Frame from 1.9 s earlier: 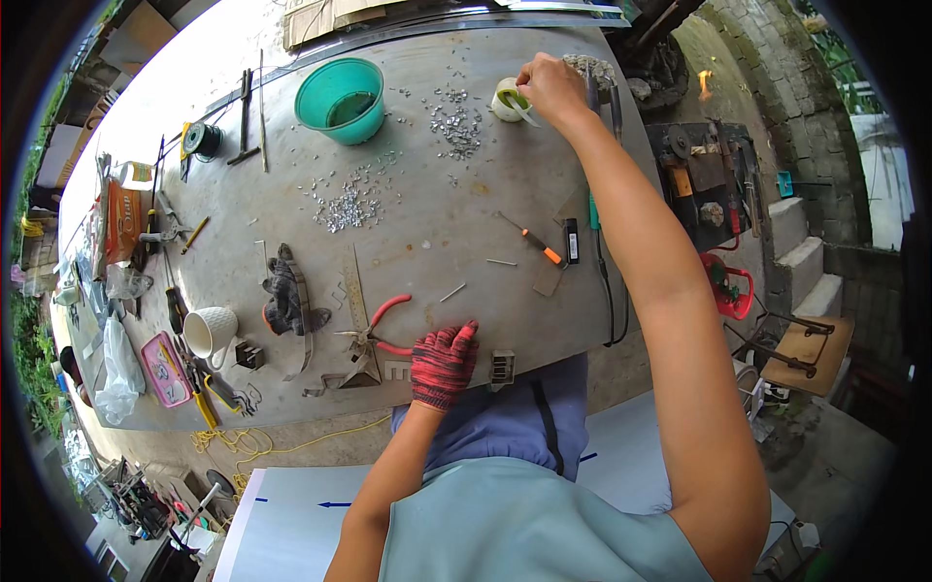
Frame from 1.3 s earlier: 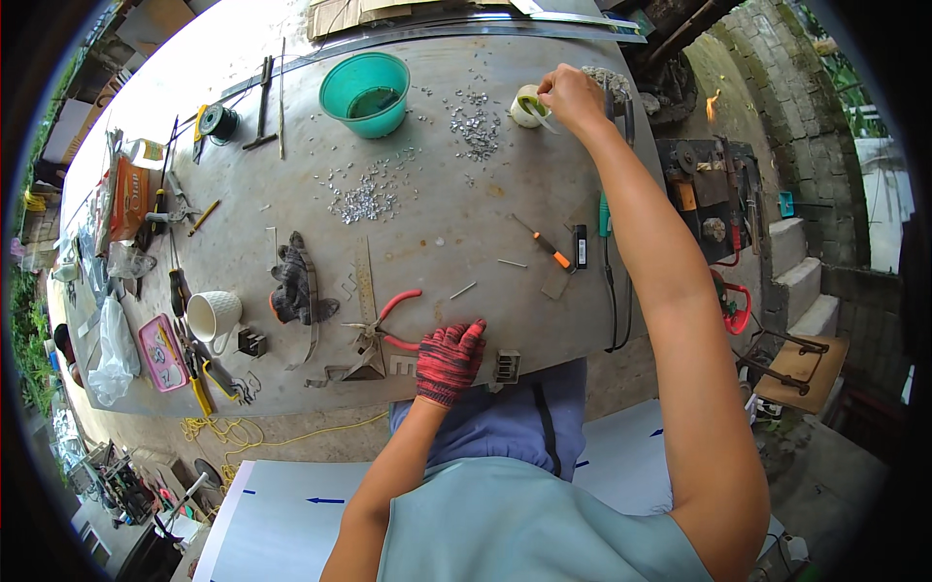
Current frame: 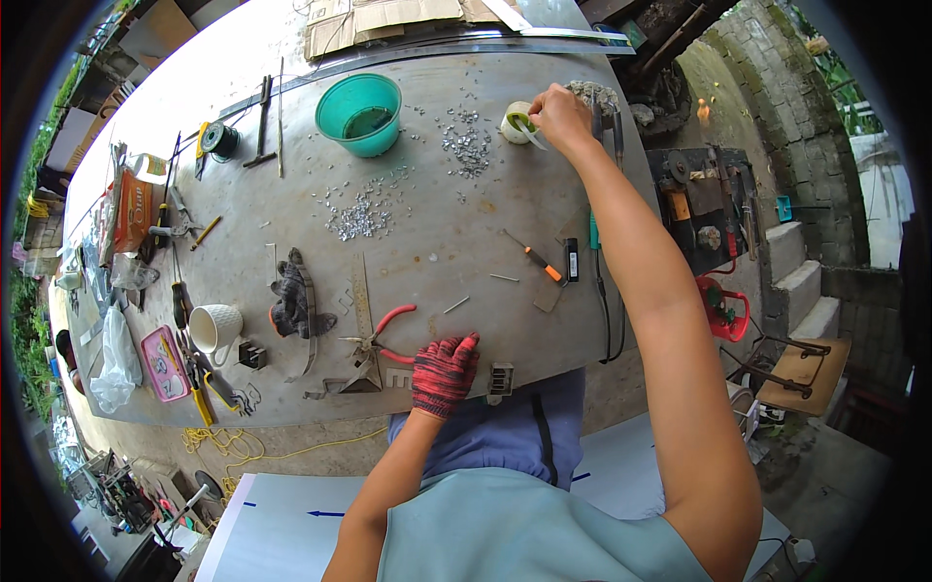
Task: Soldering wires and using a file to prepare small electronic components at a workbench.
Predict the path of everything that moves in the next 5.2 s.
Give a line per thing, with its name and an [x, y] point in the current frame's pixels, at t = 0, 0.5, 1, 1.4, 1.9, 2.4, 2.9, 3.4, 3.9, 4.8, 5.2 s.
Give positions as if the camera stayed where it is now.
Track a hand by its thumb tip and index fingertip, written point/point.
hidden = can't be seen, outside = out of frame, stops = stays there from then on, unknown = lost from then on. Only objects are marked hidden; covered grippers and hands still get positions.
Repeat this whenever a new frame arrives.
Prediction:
thin metal strip: [539, 110] [545, 113] [510, 370] [499, 366] [496, 361] [491, 360] hidden hidden hidden hidden hidden
left hand: [473, 357]/[474, 336] [473, 356]/[476, 337] [459, 345]/[472, 331] [466, 353]/[471, 342] [468, 354]/[473, 342] [479, 348]/[476, 343] [492, 360]/[484, 351] [488, 363]/[479, 357] [489, 372]/[480, 363] [496, 376]/[484, 368] [494, 377]/[485, 369]
right hand: [534, 115]/[534, 114] [554, 110]/[559, 104] [522, 375]/[523, 370] [507, 371]/[509, 368] [503, 365]/[504, 363] [498, 367]/[499, 363] [499, 367]/[501, 363] [498, 371]/[500, 365] [529, 273]/[527, 263] [447, 152]/[451, 148] [484, 213]/[486, 206]

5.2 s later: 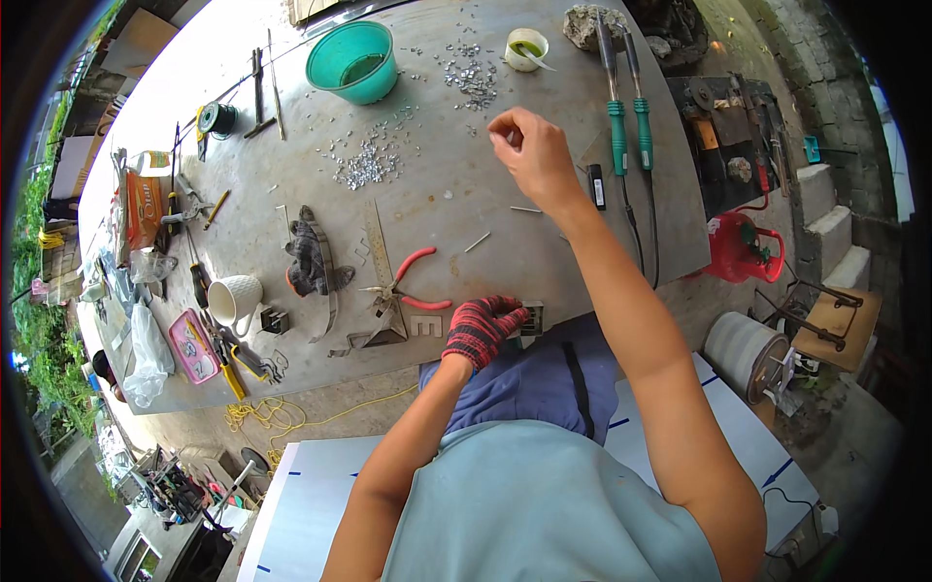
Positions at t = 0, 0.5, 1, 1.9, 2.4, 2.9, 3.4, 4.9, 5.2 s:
orange-handled small tool: [570, 192] [570, 192] [570, 192] [570, 192] [570, 192] [570, 248] [567, 310] [596, 172] [536, 120]
left hand: [524, 314]/[514, 306] [511, 293]/[503, 286] stops
right hand: [495, 138]/[497, 131] [567, 298]/[569, 292] [539, 303]/[538, 299] [574, 288]/[571, 280] [596, 245]/[596, 236] [584, 200]/[583, 198] [585, 316]/[577, 310] [604, 201]/[596, 183] [539, 148]/[532, 133]

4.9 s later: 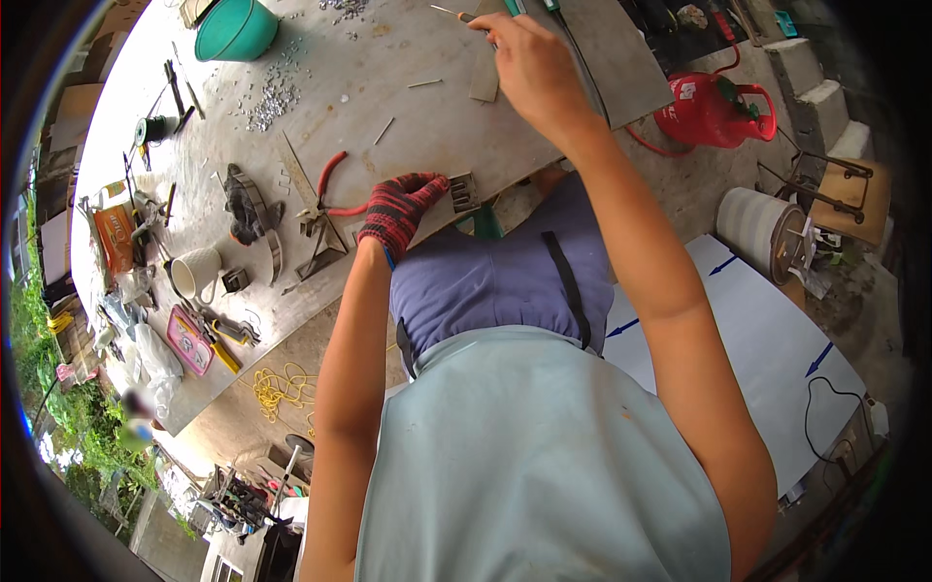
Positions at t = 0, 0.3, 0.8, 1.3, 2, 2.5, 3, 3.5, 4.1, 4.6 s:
orange-handled small tool: [472, 20] [412, 7] [407, 22] [407, 22] hidden hidden hidden hidden hidden hidden
green-handled soldering iron: [552, 4] [552, 4] outside [567, 23] [612, 147] [583, 152] [570, 159] [567, 159] [557, 155] [554, 156]
right hand: [494, 45]/[478, 31] [423, 29]/[414, 19] outside outside [657, 153]/[610, 133] [621, 151]/[575, 132] [594, 166]/[568, 140] [588, 169]/[564, 141] [583, 165]/[584, 156] [580, 172]/[579, 158]

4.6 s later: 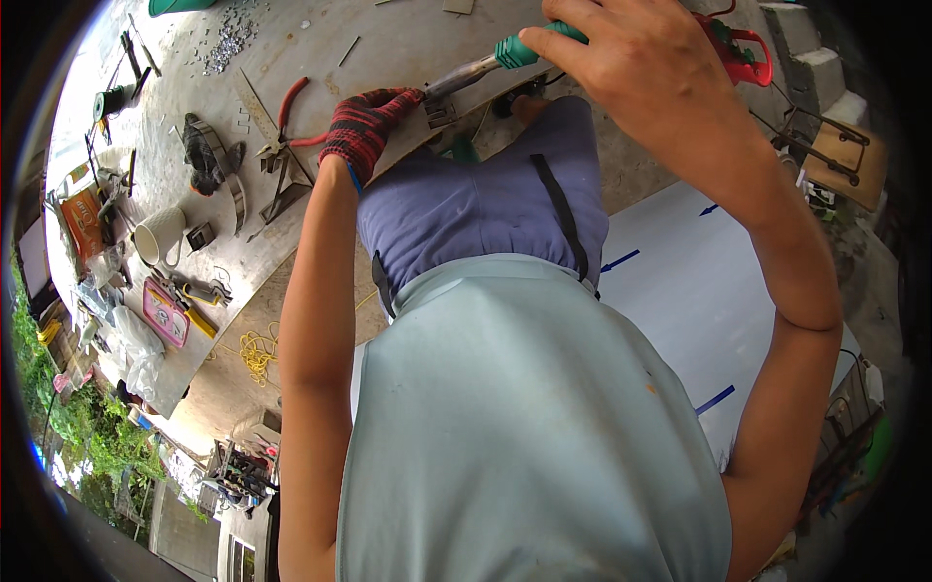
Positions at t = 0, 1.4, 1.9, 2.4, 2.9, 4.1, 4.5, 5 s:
green-handled soldering iron: [548, 39] [558, 44] [565, 38] [562, 37] [561, 41] [557, 40] [589, 33] [736, 23]
right hand: [578, 60]/[577, 47] [587, 61]/[578, 45] [591, 52]/[571, 35] [590, 51]/[569, 35] [590, 59]/[570, 37] [579, 55]/[570, 38] [628, 49]/[606, 26] [738, 35]/[735, 8]

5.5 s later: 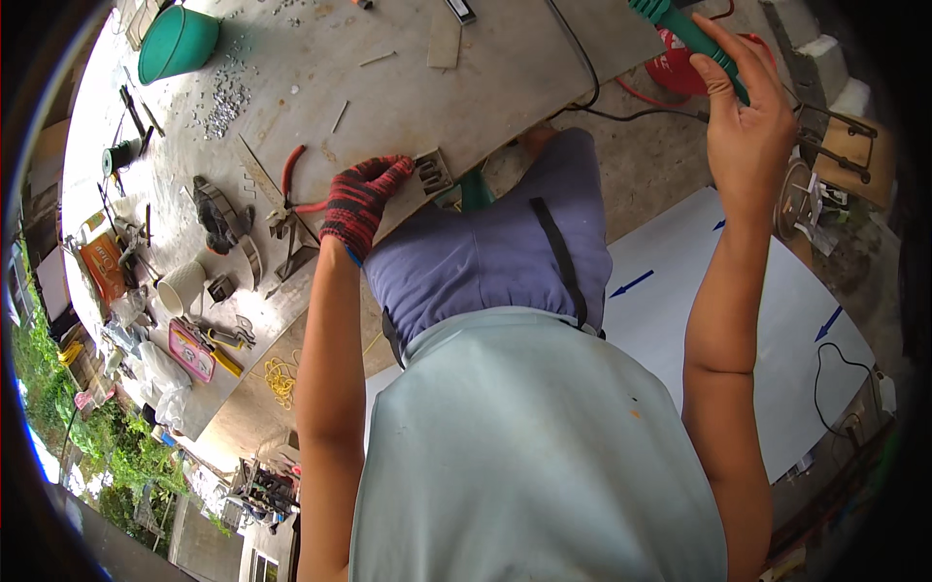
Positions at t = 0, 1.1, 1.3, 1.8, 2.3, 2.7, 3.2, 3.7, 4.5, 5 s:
metal channel letter E: [433, 172] [433, 172] [433, 172] [433, 172] [435, 173] [437, 169] [426, 170] [431, 145] stops
green-handled soldering iron: [690, 36] outside hidden hidden hidden hidden outside stops
left hand: [407, 165]/[404, 163] [426, 210]/[387, 167] [436, 213]/[392, 159] [439, 216]/[399, 156] [442, 201]/[416, 153] [443, 196]/[417, 152] [435, 194]/[405, 156] [444, 169]/[403, 128] [377, 178]/[348, 160] [380, 180]/[351, 162]
right hand: [701, 57]/[698, 22] outside outside outside outside outside [439, 4]/outside [514, 53]/[517, 21] [323, 4]/[320, 3] outside

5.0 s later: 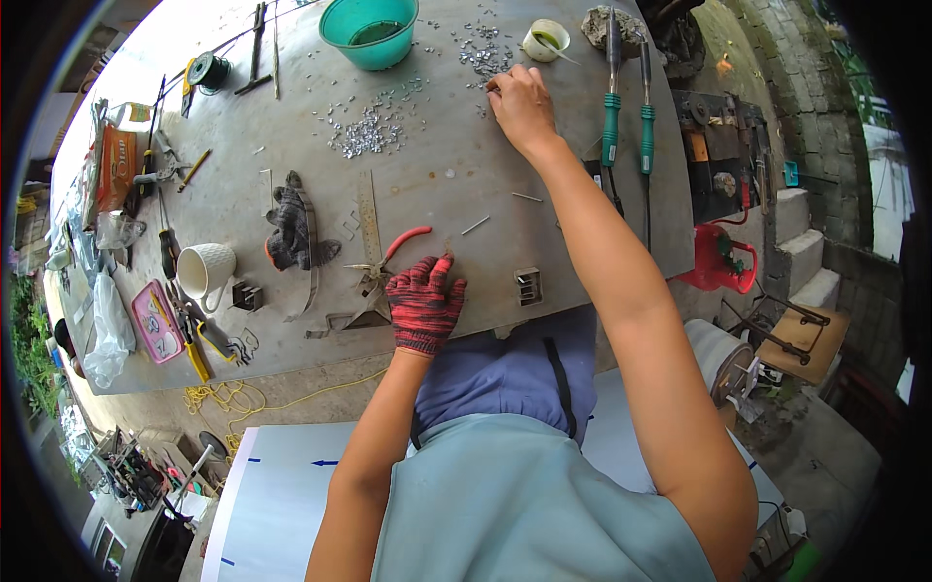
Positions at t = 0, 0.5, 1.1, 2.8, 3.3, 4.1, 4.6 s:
left hand: [459, 284]/[448, 258] [460, 282]/[448, 256] [458, 283]/[447, 257] [507, 295]/[498, 249] [514, 296]/[507, 256] [524, 300]/[516, 258] [508, 293]/[502, 254]
right hand: [492, 93]/[491, 89] [505, 95]/[508, 90] [489, 86]/[489, 81] [537, 278]/[540, 275] [531, 272]/[534, 270] [601, 270]/[604, 263] [633, 283]/[633, 277]

